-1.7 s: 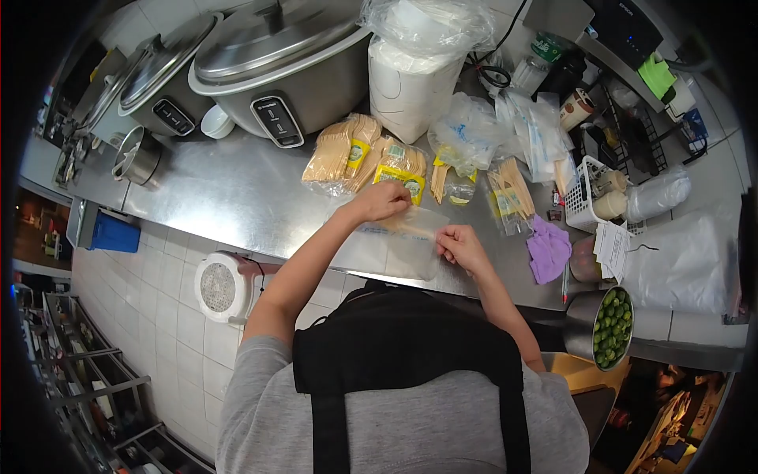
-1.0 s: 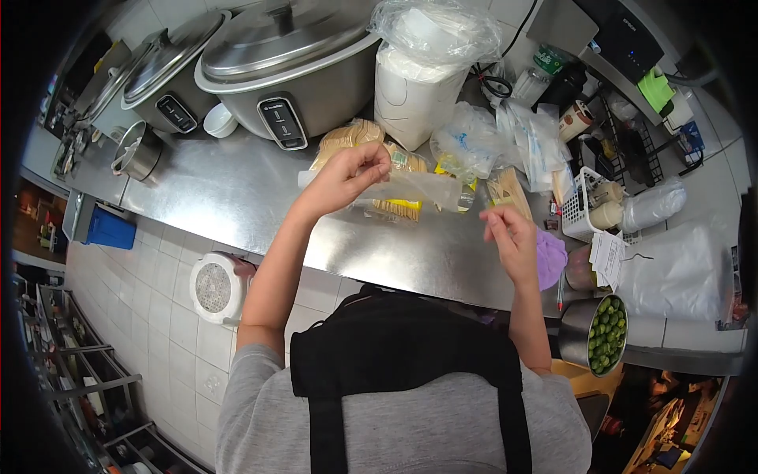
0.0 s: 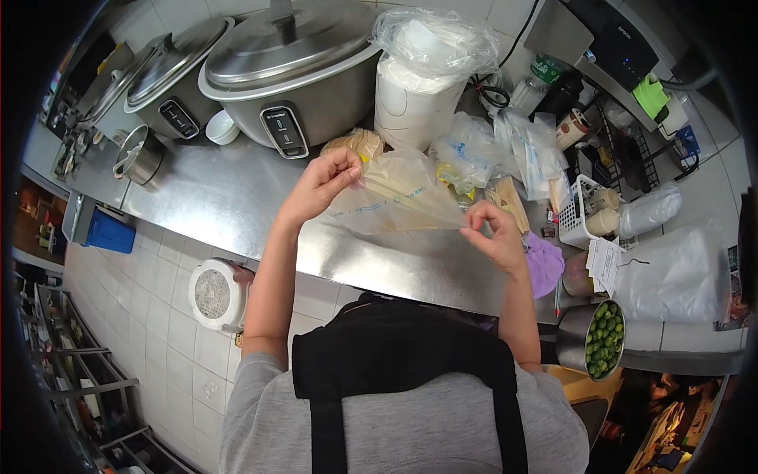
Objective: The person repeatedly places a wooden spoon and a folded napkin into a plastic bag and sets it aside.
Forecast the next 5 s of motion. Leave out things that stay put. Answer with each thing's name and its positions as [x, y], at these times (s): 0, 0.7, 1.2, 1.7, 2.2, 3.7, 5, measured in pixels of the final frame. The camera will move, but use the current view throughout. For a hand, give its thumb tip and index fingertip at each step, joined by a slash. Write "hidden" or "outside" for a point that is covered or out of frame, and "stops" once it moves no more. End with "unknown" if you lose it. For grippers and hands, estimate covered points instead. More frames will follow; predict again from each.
clear plastic bag with napkin and wooden spoon: [393, 196] [415, 226] [435, 247] [435, 262] [439, 260] [426, 225] [434, 231]
left hand: [360, 169]/[357, 175] [376, 217]/[373, 213] [387, 262]/[385, 261] [387, 259]/[382, 260] [420, 273]/[434, 250] [407, 246]/[422, 250] [414, 253]/[425, 255]
right hand: [466, 232]/[478, 227] [452, 208]/[459, 202] [487, 268]/[490, 268] [488, 252]/[490, 257] [487, 248]/[491, 253] [446, 198]/[446, 194] [504, 184]/[495, 187]

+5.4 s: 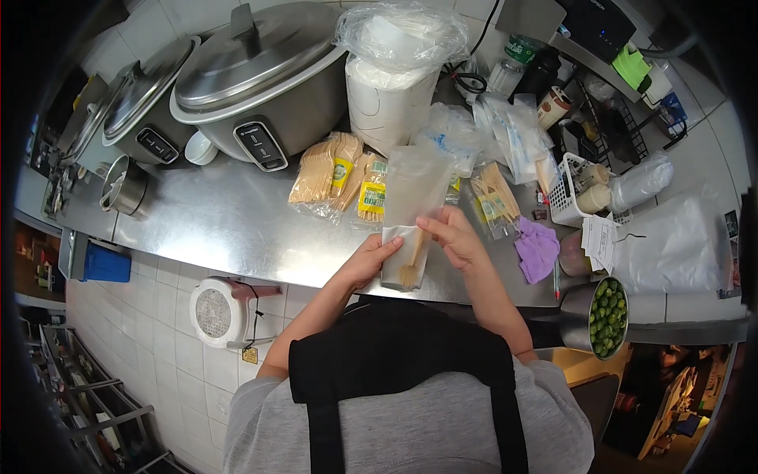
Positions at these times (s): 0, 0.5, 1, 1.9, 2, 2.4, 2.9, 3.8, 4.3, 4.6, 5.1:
clear plastic bag with napkin and wooden spoon: [411, 217] [457, 238] [452, 245] [425, 232] [423, 231] [424, 238] [408, 203] [378, 211] [374, 206] [386, 218] [414, 218]
left hand: [401, 239]/[412, 239] [437, 262]/[449, 254] [437, 274]/[434, 270] [430, 241]/[436, 235] [428, 237]/[433, 234] [417, 233]/[429, 245] [394, 201]/[410, 210] [349, 172]/[365, 163] [345, 176]/[358, 169] [364, 196]/[385, 190] [408, 194]/[422, 199]
right hand: [422, 217]/[416, 205] [471, 266]/[470, 259] [458, 270]/[457, 275] [443, 252]/[443, 259] [445, 245]/[450, 247] [429, 231]/[429, 229] [434, 210]/[436, 207] [446, 223]/[445, 224] [416, 218]/[419, 219] [418, 221]/[421, 213] [410, 193]/[406, 185]

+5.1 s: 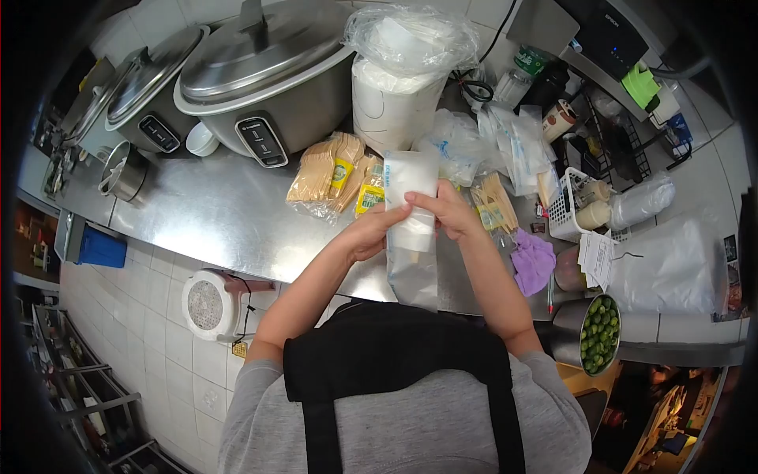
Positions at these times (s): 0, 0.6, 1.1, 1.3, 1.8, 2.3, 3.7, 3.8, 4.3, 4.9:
clear plastic bag with napkin and wooden spoon: [411, 225] [442, 193] [416, 222] [421, 235] [428, 251] [427, 246] [415, 247] [417, 244] [403, 238] [385, 241]
left hand: [407, 201]/[420, 206] [390, 259]/[399, 246] [418, 216]/[430, 218] [421, 222]/[430, 229] [391, 279]/[414, 255] [407, 273]/[410, 273] [412, 239]/[422, 245] [410, 235]/[422, 246] [397, 224]/[409, 233] [365, 225]/[379, 228]
right hand: [409, 199]/[406, 191] [453, 142]/[449, 134] [453, 204]/[455, 177] [448, 252]/[433, 230] [441, 281]/[438, 274] [437, 280]/[437, 275] [433, 247]/[438, 249] [437, 235]/[440, 236] [468, 193]/[469, 192] [651, 71]/[649, 75]

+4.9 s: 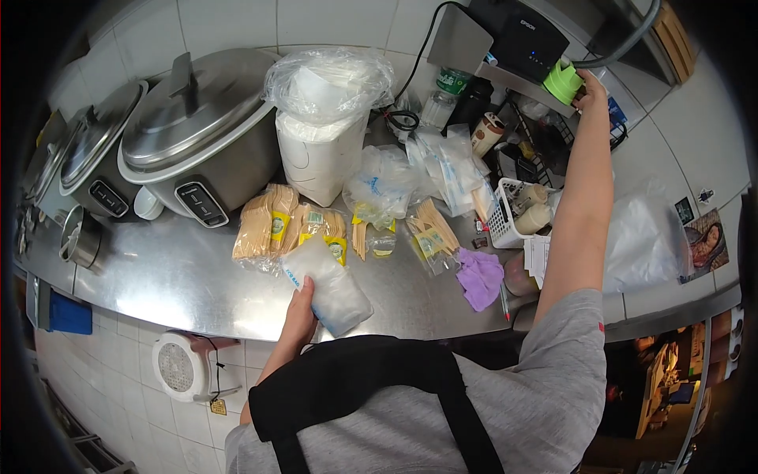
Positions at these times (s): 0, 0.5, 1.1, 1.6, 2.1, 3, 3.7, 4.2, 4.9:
clear plastic bag with napkin and wooden spoon: [329, 286] [330, 285] [331, 272] [329, 282] [328, 283] [444, 158] stops
left hand: [305, 275]/[320, 275] [307, 272]/[322, 272] [304, 259]/[322, 264] [300, 271]/[325, 276] [305, 275]/[330, 284] [313, 282]/[324, 270] [318, 290]/[330, 284] [293, 298]/[305, 287] [309, 302]/[320, 294]
right hand: [575, 65]/[572, 69] [583, 79]/[579, 81] [434, 174]/[431, 150] [332, 269]/[324, 242] [318, 277]/[323, 239] [488, 169]/[484, 168] [488, 252]/[491, 254] [412, 158]/[416, 161] [403, 209]/[409, 210]

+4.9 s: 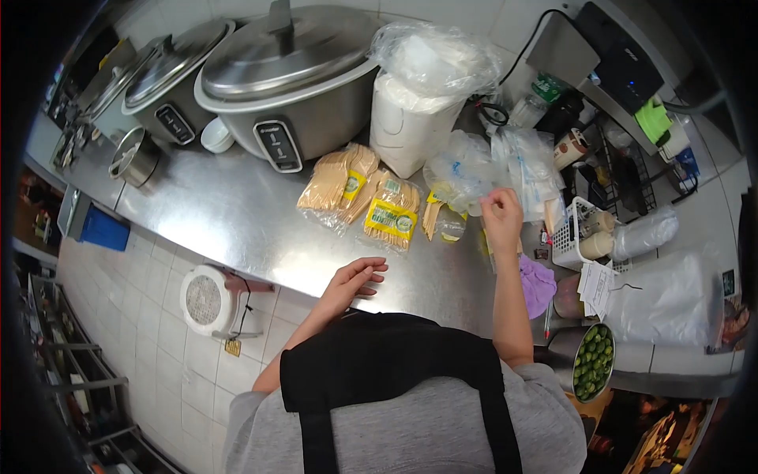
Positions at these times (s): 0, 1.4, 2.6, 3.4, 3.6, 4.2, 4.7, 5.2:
clear plastic bag with blue print: [471, 178] [405, 281] [336, 316] [319, 314] [283, 321] [240, 352] [314, 308] [435, 297]
left hand: [371, 267]/[383, 262] [382, 289]/[392, 288] [313, 325]/[324, 320] [293, 331]/[299, 322] [264, 325]/[252, 310] [270, 318]/[262, 313] [287, 286]/[283, 286] [431, 280]/[430, 273]
right hand: [485, 200]/[490, 202] [544, 274]/[548, 275] [310, 301]/[312, 297] [297, 297]/[300, 293] [277, 291]/[281, 283] [267, 317]/[276, 312] [301, 274]/[312, 272] [472, 272]/[481, 275]

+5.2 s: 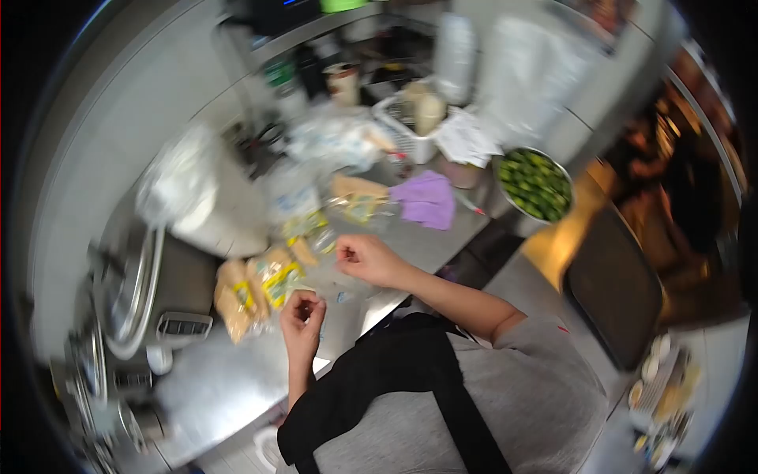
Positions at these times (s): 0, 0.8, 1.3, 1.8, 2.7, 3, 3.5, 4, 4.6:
clear plastic bag with blue print: [338, 310] [335, 281] [232, 298] [282, 313] [277, 305] [287, 276] [322, 218] [347, 234] [303, 276]
folded white napkin: hidden hidden hidden hidden [159, 199] [212, 150] [385, 271] [357, 244] [291, 281]
left hand: [323, 303]/[316, 301] [309, 270]/[306, 258] [236, 335]/[234, 312] [290, 351]/[279, 327] [281, 341]/[271, 313] [272, 313]/[261, 278] [337, 260]/[337, 226] [378, 292]/[386, 255] [366, 317]/[364, 284]
right hand: [339, 266]/[348, 260] [359, 242]/[353, 235] [285, 280]/[267, 275] [305, 301]/[302, 296] [167, 193]/[168, 187] [219, 140]/[224, 94] [404, 275]/[386, 261] [373, 233]/[363, 225] [298, 278]/[289, 257]

